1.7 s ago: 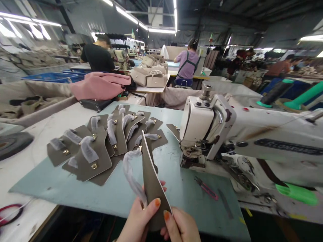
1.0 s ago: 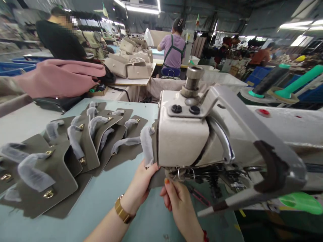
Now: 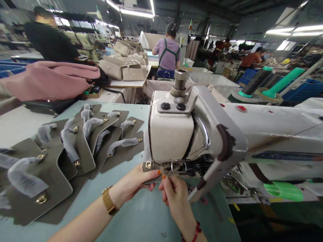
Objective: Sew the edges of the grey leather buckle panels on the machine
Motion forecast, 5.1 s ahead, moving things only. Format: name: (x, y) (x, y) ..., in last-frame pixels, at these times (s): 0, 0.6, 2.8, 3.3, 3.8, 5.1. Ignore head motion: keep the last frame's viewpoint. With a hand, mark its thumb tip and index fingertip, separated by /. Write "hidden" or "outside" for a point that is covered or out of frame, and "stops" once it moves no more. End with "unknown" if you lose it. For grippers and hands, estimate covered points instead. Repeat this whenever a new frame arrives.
grey leather buckle panel with wrapped handle: (150, 168) (149, 168) (142, 181) (139, 188) (139, 188) (141, 180)
grey leather buckle panel with wrapped handle: (150, 138) (150, 138) (150, 138) (126, 136) (101, 134) hidden
pink-handled thread snips: (201, 198) (201, 198) (201, 198) (187, 190) (182, 203) hidden
left hand: (160, 172)/(161, 175) (160, 168)/(159, 175) (170, 191)/(175, 194) unknown
right hand: (163, 174)/(161, 190) (162, 172)/(159, 187) (164, 204)/(158, 206) (193, 194)/(191, 187) (174, 202)/(174, 194) (182, 188)/(174, 188)

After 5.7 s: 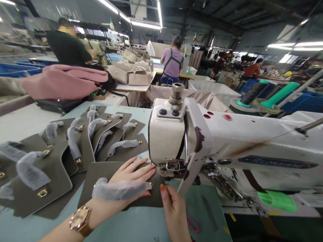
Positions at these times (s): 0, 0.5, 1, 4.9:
grey leather buckle panel with wrapped handle: (124, 185) (126, 180) (124, 180) (132, 170)
right hand: (163, 186)/(161, 199) (163, 180)/(160, 194) (161, 189)/(154, 202) (153, 212)/(150, 230)

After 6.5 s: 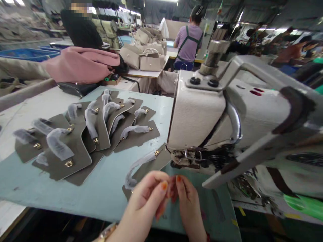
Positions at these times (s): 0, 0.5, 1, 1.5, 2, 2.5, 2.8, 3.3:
grey leather buckle panel with wrapped handle: (146, 168) (139, 178) (147, 195) (163, 197) (163, 200) (163, 202) (161, 200) (160, 195)
right hand: (177, 176)/(170, 183) (162, 162)/(159, 174) (166, 167)/(168, 180) (172, 178)/(176, 190) (171, 194)/(172, 207) (172, 194)/(169, 207) (171, 191)/(171, 207) (171, 180)/(169, 192)

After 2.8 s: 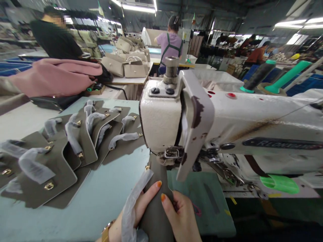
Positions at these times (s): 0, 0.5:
left hand: (158, 182)/(161, 181) (158, 171)/(164, 172)
right hand: (163, 194)/(165, 209) (162, 182)/(162, 196)

